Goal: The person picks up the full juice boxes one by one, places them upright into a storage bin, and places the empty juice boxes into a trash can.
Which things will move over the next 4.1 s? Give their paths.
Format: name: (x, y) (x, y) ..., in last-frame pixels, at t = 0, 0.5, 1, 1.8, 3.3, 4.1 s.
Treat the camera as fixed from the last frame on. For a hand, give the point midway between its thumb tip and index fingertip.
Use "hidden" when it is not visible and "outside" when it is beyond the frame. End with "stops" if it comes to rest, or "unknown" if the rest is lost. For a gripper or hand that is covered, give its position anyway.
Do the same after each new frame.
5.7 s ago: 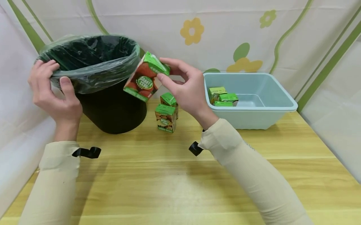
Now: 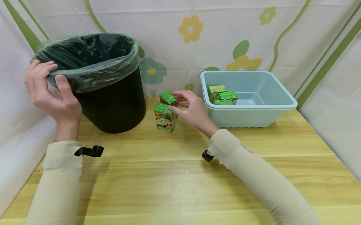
green pineapple juice box: (165, 117) (165, 117) (164, 118) (162, 114) (150, 79) (132, 53)
right hand: (169, 101) (169, 107) (165, 111) (163, 107) (160, 68) (153, 40)

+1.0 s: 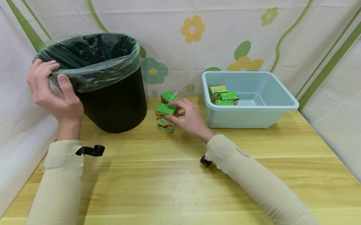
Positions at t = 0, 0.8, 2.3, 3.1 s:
green pineapple juice box: (165, 118) (164, 114) (152, 79) (135, 53)
right hand: (166, 111) (164, 107) (162, 68) (155, 40)

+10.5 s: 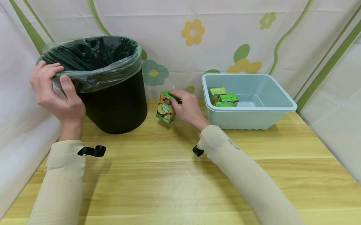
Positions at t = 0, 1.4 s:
pineapple juice box with straw: (166, 107) (147, 63)
right hand: (168, 94) (159, 45)

